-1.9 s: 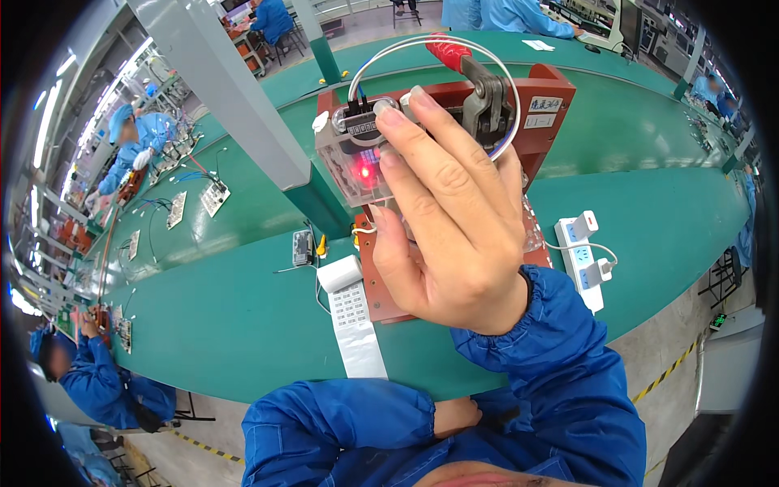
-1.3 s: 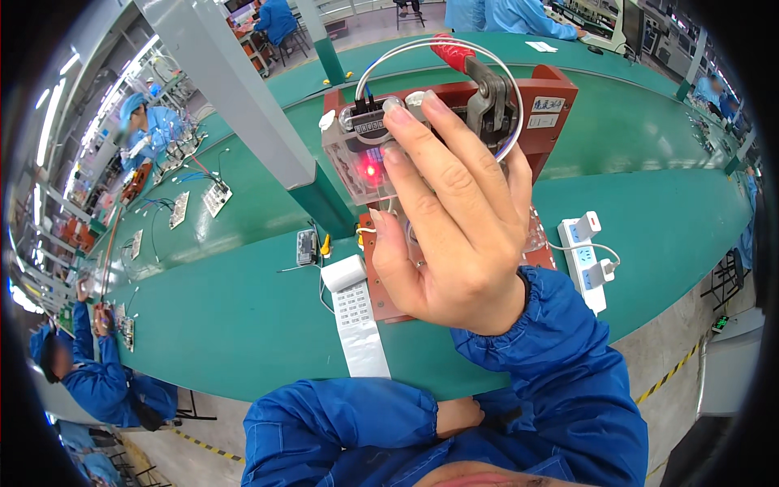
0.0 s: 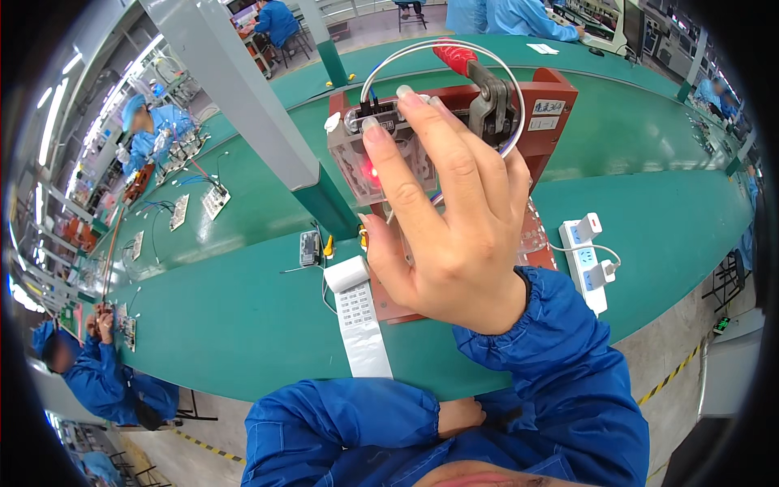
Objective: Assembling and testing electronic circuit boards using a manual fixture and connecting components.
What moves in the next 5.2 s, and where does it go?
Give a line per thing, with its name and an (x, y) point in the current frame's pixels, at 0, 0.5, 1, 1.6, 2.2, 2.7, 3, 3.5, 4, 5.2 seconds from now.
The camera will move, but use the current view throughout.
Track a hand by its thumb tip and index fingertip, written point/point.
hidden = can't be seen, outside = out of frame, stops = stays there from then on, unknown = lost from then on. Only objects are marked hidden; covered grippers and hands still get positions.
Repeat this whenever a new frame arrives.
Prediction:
right hand: (392, 221)/(378, 141) (386, 222)/(373, 128) (390, 214)/(351, 136) (375, 222)/(351, 142) (375, 226)/(352, 142) (378, 220)/(356, 140) (377, 223)/(354, 142) (383, 218)/(358, 141) (415, 223)/(426, 135) (467, 144)/(483, 60)

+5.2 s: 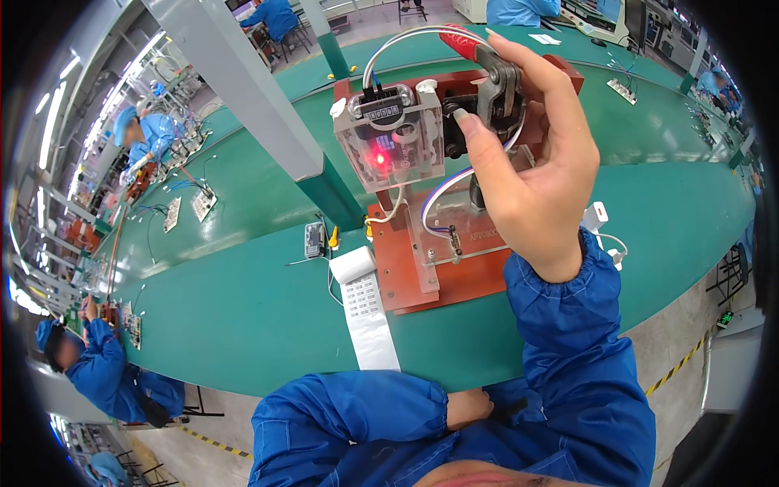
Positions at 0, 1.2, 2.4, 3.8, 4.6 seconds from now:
right hand: (473, 126)/(487, 41) (473, 119)/(509, 57) (473, 124)/(494, 35) (521, 178)/(503, 42) (502, 157)/(503, 39)

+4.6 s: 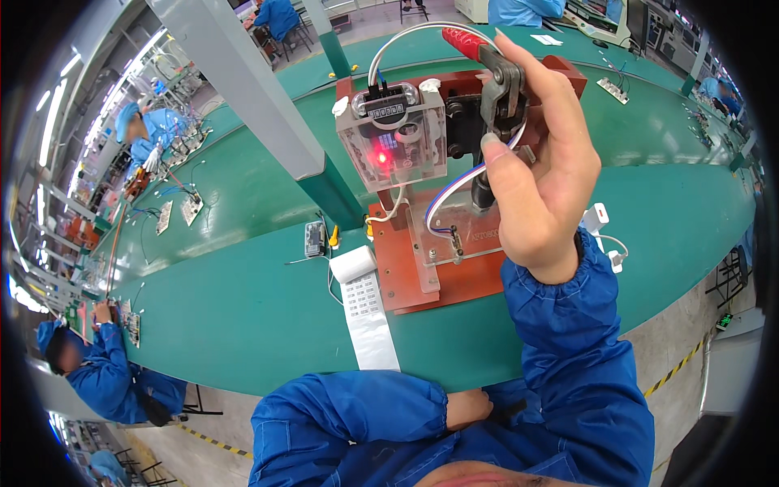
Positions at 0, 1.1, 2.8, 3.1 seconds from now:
right hand: (505, 149)/(505, 44) (522, 144)/(520, 46) stops

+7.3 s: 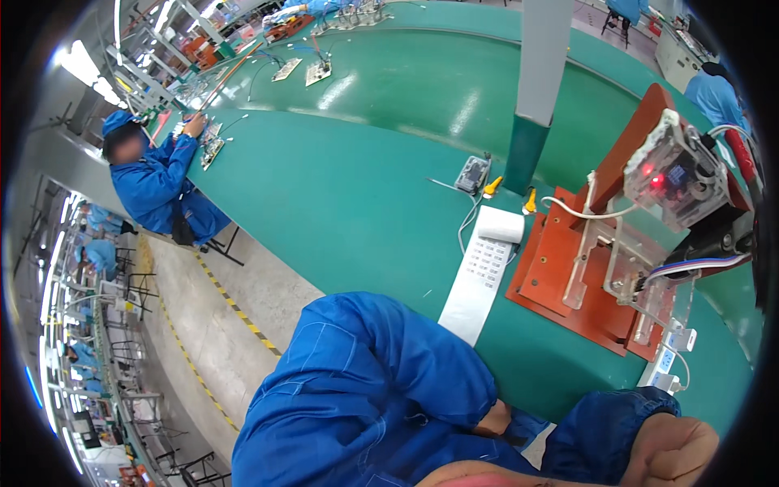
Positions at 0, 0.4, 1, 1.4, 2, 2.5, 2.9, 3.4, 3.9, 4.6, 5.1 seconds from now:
green circuit board with coloured wires: hidden hidden hidden hidden (725, 218) (725, 218) (725, 218) (721, 216) (717, 213) (670, 235) (724, 318)

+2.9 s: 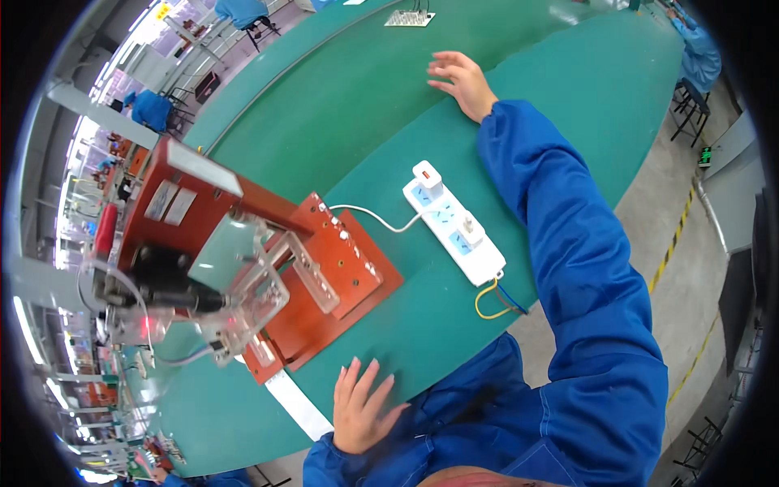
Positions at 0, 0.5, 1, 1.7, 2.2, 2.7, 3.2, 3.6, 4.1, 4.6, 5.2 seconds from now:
green circuit board with coloured wires: (410, 18) (404, 23) (398, 28) (370, 116) (422, 90) (354, 451) (303, 351) (284, 295) (283, 297) (289, 286) (272, 310)
red-handled toggle clamp lever: (106, 229) (106, 229) (106, 229) (106, 229) (106, 229) (106, 229) (106, 229) (106, 229) (94, 212) (185, 367) (171, 347)
left hand: (399, 407)/(390, 378) (404, 422)/(393, 396) (410, 421)/(400, 393) (413, 399)/(401, 359) (385, 433)/(373, 415) (340, 457)/(293, 429) (285, 396)/(244, 368) (120, 345)/(108, 328) (102, 179)/(112, 180) (214, 330)/(183, 327) (266, 401)/(258, 393)
right hand: (438, 66)/(433, 55) (412, 41)/(411, 26) (402, 45)/(401, 36) (402, 109)/(386, 101) (491, 90)/(467, 46) (343, 421)/(346, 397) (320, 363)/(314, 370) (282, 302)/(284, 313) (280, 306)/(276, 297) (299, 316)/(303, 306) (331, 423)/(310, 405)

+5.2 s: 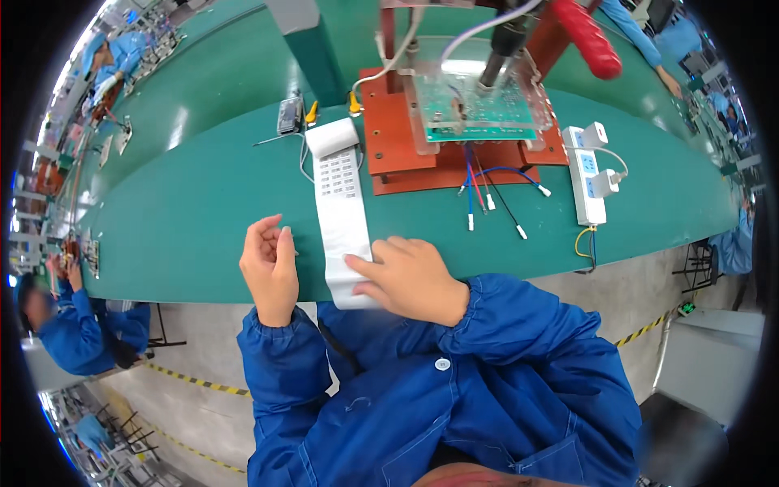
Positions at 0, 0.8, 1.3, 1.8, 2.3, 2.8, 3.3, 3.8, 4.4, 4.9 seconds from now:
green circuit board with coloured wires: (477, 114) (477, 114) (477, 114) (477, 114) (477, 114) (474, 117) (494, 245) (458, 264) (449, 267) (444, 271)
red-handled toggle clamp lever: (588, 39) (588, 39) (588, 39) (550, 40) hidden hidden hidden hidden hidden hidden
small white label sticker: hidden (339, 193) (399, 122) outside (521, 68) (493, 119) (524, 172) hidden hidden hidden
left hand: (288, 228)/(279, 215) (334, 192)/(326, 166) (312, 219)/(292, 188) (294, 253)/(287, 242) (291, 254)/(287, 243) (288, 256)/(286, 246) (373, 318)/(339, 272) (435, 308)/(433, 230) (440, 314)/(425, 235) (438, 316)/(417, 234)
right hand: (362, 291)/(351, 258) (353, 201)/(349, 190) (372, 229)/(375, 224) (558, 64)/(583, 17) unknown

